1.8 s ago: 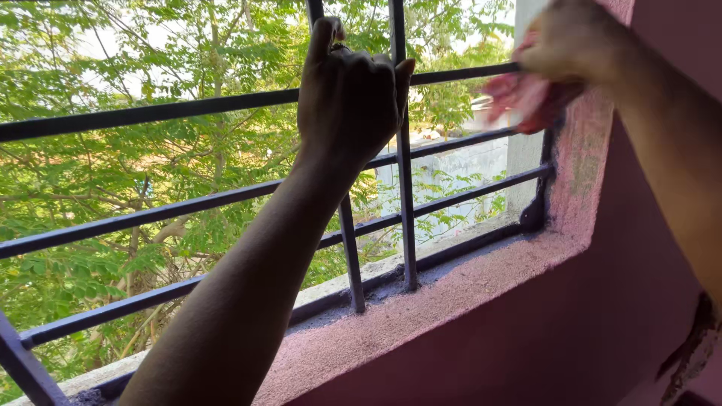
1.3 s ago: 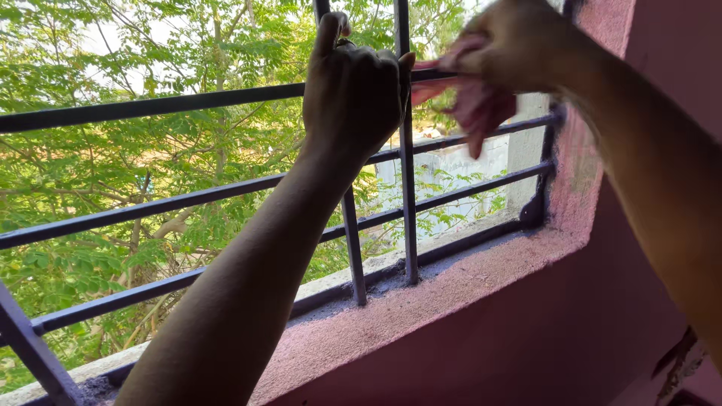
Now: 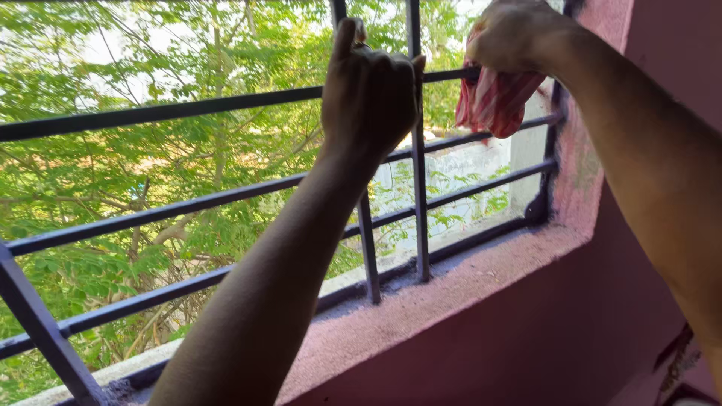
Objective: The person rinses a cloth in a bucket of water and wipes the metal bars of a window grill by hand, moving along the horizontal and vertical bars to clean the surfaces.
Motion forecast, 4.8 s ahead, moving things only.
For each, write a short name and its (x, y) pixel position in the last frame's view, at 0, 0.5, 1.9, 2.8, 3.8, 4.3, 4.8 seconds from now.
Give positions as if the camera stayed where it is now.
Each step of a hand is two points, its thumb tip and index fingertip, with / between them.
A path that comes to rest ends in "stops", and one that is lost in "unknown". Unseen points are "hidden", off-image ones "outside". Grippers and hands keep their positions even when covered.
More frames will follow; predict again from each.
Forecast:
red-pink cloth: (494, 97) (487, 90) (527, 81) (470, 89) (578, 67) (539, 108) (548, 97)
left hand: (428, 54)/(392, 94) (434, 49)/(398, 93) (434, 46)/(395, 99) (442, 44)/(397, 91) (446, 49)/(417, 36) (538, 133)/(541, 63) (533, 82)/(519, 51)
right hand: (474, 52)/(474, 61) (478, 45)/(481, 58) (531, 37)/(520, 43) (479, 36)/(480, 42) (569, 83)/(602, 49) (539, 97)/(546, 74) (617, 121)/(575, 67)

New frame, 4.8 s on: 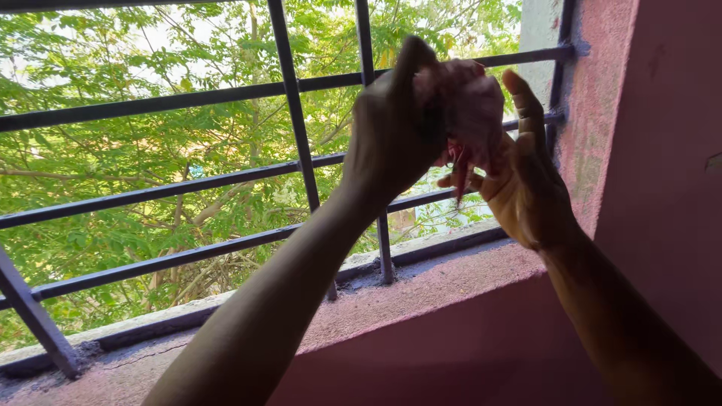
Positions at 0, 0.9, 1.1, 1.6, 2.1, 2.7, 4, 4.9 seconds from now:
red-pink cloth: (469, 111) (408, 70) (407, 58) (395, 60) (421, 81) (421, 87) (382, 92) (501, 88)
left hand: (455, 93)/(435, 61) (343, 54)/(326, 79) (344, 52)/(328, 77) (345, 55)/(325, 79) (344, 58)/(329, 85) (347, 60)/(327, 91) (348, 52)/(329, 76) (350, 55)/(329, 82)
right hand: (522, 141)/(507, 77) (401, 106)/(373, 107) (407, 127)/(373, 101) (391, 110)/(367, 108) (430, 93)/(401, 94) (437, 109)/(422, 97) (402, 112)/(391, 100) (528, 92)/(515, 93)

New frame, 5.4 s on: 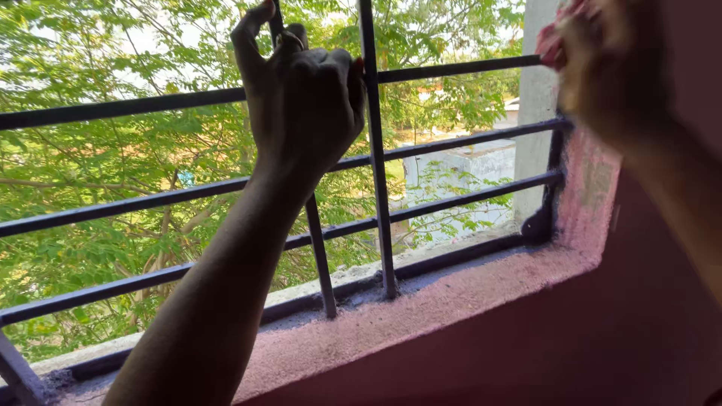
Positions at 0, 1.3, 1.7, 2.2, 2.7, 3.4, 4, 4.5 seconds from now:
red-pink cloth: (557, 38) (379, 148) (505, 131) (489, 139) (415, 135) (466, 144) (486, 145) (393, 153)
left hand: (360, 54)/(337, 91) (348, 62)/(330, 87) (346, 63)/(328, 91) (354, 61)/(333, 85) (357, 63)/(333, 80) (360, 63)/(330, 83) (357, 66)/(331, 87) (355, 58)/(330, 82)
right hand: (563, 55)/(560, 56) (386, 154)/(381, 146) (509, 125)/(503, 125) (485, 127)/(477, 141) (419, 151)/(414, 150) (464, 140)/(458, 135) (481, 133)/(477, 145) (392, 117)/(388, 130)

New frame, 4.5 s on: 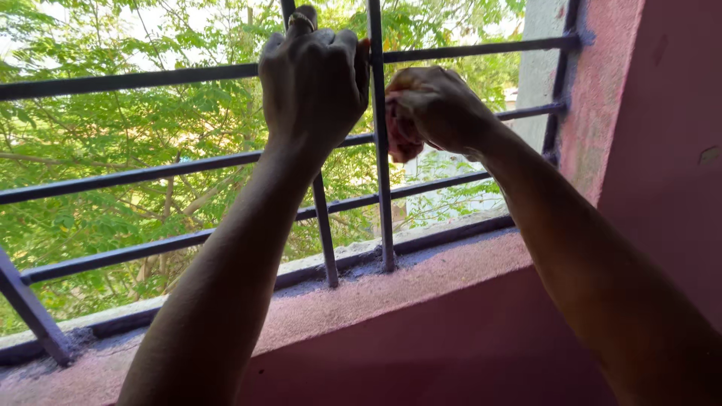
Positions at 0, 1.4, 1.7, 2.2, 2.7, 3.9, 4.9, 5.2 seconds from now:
red-pink cloth: (402, 133) (393, 151) (461, 127) (398, 133) (520, 107) (517, 123) (408, 140) (504, 138)
left hand: (368, 38)/(343, 61) (367, 46)/(341, 67) (362, 45)/(340, 61) (362, 45)/(337, 63) (366, 63)/(349, 59) (404, 140)/(358, 160) (402, 139)/(360, 162) (405, 145)/(363, 163)
right hand: (402, 97)/(397, 111) (384, 116)/(390, 123) (447, 141)/(463, 112) (390, 151)/(400, 125) (518, 116)/(527, 103) (515, 128)/(527, 98) (414, 154)/(406, 133) (500, 131)/(503, 121)

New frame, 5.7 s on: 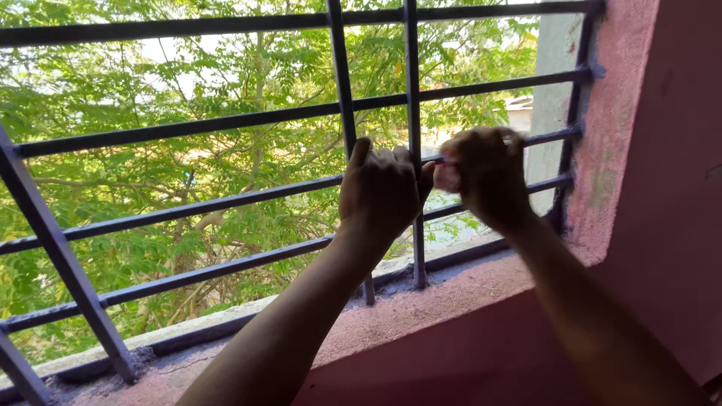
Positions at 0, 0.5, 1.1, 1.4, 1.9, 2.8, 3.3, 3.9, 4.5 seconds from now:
red-pink cloth: (447, 174) (427, 170) (534, 136) (463, 197) (516, 198) (434, 224) (441, 230) (499, 218) (476, 238)
left hand: (434, 165)/(394, 178) (433, 164)/(391, 182) (433, 166)/(395, 178) (431, 165)/(395, 175) (435, 164)/(401, 174) (428, 160)/(396, 177) (438, 174)/(402, 155) (444, 220)/(407, 162) (437, 243)/(415, 223)
right hand: (452, 163)/(452, 151) (429, 166)/(430, 160) (540, 148)/(538, 120) (448, 211)/(449, 173) (516, 199)/(517, 182) (438, 226)/(435, 213) (440, 229)/(432, 209) (496, 209)/(493, 189) (486, 226)/(483, 204)

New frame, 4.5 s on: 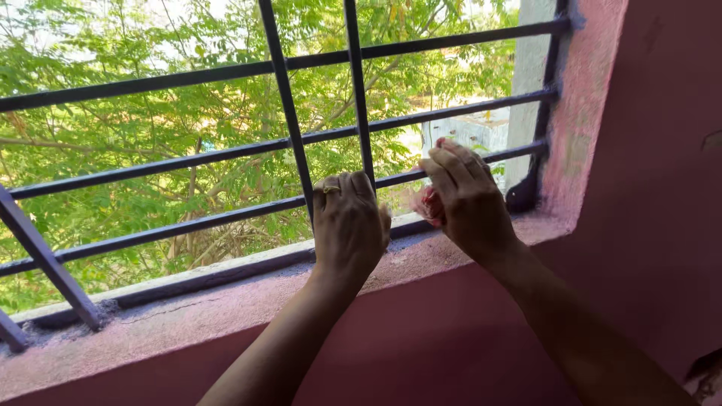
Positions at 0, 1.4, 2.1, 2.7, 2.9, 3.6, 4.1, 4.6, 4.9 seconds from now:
red-pink cloth: (430, 203) (549, 112) (548, 124) (538, 128) (536, 127) (529, 137) (527, 137) (525, 189) (507, 202)
left hand: (386, 206)/(360, 185) (508, 155)/(486, 172) (515, 154)/(483, 176) (507, 152)/(485, 169) stops
right hand: (442, 191)/(437, 167) (553, 112)/(562, 95) (549, 106)/(561, 111) (531, 150)/(539, 115) (546, 129)/(547, 114) (545, 176)/(542, 139) (537, 162)/(532, 126) (523, 194)/(533, 191) (507, 194)/(515, 162)

